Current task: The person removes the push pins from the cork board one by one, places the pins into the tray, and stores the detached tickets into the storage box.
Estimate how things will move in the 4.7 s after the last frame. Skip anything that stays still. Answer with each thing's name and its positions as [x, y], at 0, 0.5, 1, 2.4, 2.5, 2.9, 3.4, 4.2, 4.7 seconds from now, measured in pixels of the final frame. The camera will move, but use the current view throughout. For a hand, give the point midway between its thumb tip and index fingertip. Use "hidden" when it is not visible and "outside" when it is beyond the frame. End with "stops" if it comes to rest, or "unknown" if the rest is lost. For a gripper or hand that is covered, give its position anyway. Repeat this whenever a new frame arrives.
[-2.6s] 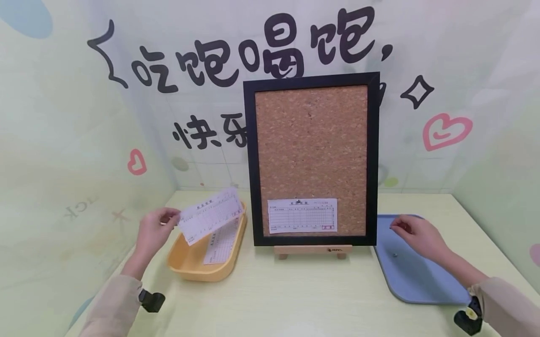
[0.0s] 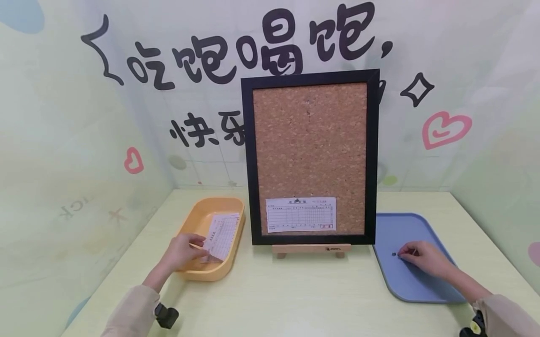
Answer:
left hand: [200, 247] [201, 241] [236, 215] [253, 209] stops
right hand: [391, 256] [391, 247] [382, 214] [297, 206] [295, 205] [291, 202] stops

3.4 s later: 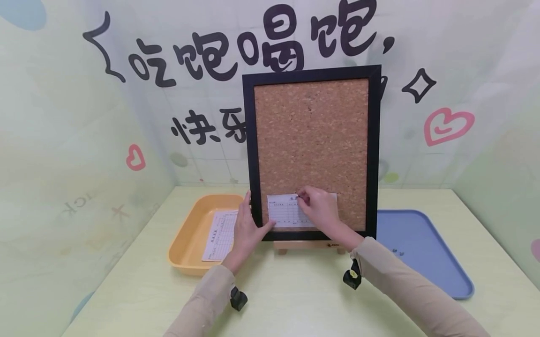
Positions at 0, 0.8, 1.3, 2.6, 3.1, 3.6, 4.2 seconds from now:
right hand: [291, 197] [291, 196] [291, 197] [291, 199] [298, 200] [308, 205] [308, 206]

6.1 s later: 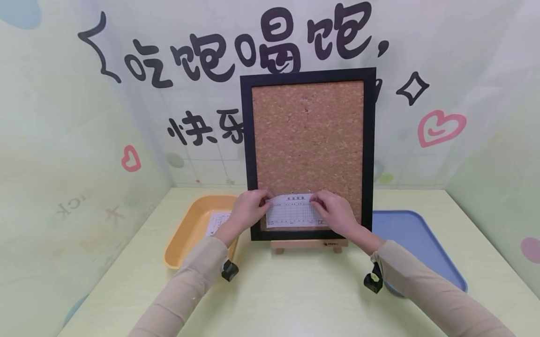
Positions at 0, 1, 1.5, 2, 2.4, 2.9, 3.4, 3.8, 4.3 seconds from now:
white paper ticket: [298, 211] [275, 205] [237, 203] [204, 215] [208, 224] [205, 227] [205, 228] [214, 231] [216, 236]
small dark push pin: hidden [333, 206] [362, 209] [372, 217] [383, 224] [395, 236] [395, 251] stops
left hand: [265, 201] [238, 200] [198, 203] [168, 218] [171, 227] [169, 233] [173, 235] [185, 241] [192, 248]
right hand: [303, 203] [325, 206] [353, 209] [364, 218] [375, 225] [387, 238] [387, 251] stops

